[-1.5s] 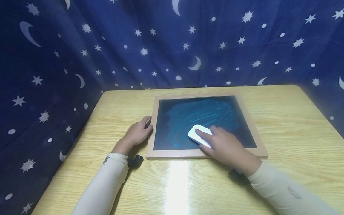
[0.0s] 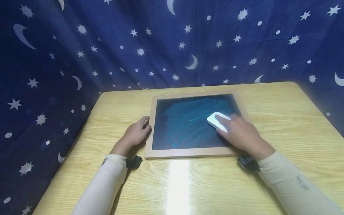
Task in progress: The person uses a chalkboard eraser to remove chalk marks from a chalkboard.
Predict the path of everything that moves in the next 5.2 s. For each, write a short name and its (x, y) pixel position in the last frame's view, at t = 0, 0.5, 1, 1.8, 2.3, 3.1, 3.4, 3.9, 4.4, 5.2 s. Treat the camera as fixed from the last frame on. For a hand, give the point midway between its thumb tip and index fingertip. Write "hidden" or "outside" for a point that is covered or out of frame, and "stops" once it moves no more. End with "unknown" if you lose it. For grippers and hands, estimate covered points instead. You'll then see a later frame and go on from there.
white chalkboard eraser: (220, 122) (211, 127) (200, 137) (208, 129) (221, 121) (229, 117) (223, 120) (203, 135) (202, 136) (227, 113)
right hand: (218, 123) (210, 130) (199, 141) (207, 132) (220, 122) (227, 117) (221, 121) (201, 139) (200, 139) (225, 114)

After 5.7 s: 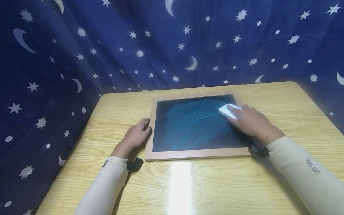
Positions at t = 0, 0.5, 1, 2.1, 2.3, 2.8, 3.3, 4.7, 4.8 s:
white chalkboard eraser: (231, 112) (222, 115) (199, 130) (219, 115) (226, 112) (230, 111) (229, 112) (184, 136) (185, 135)
right hand: (230, 112) (220, 116) (197, 134) (217, 115) (224, 112) (228, 111) (226, 112) (182, 140) (183, 139)

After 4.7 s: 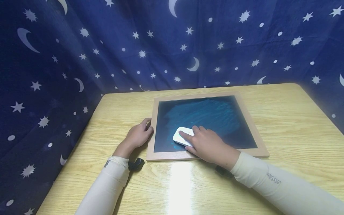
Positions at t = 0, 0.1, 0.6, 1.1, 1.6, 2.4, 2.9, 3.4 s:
white chalkboard eraser: (186, 136) (187, 136) (210, 125) (230, 123) (239, 112) (262, 112) (263, 115) (263, 115)
right hand: (184, 140) (185, 139) (209, 128) (229, 125) (237, 111) (261, 108) (264, 111) (264, 115)

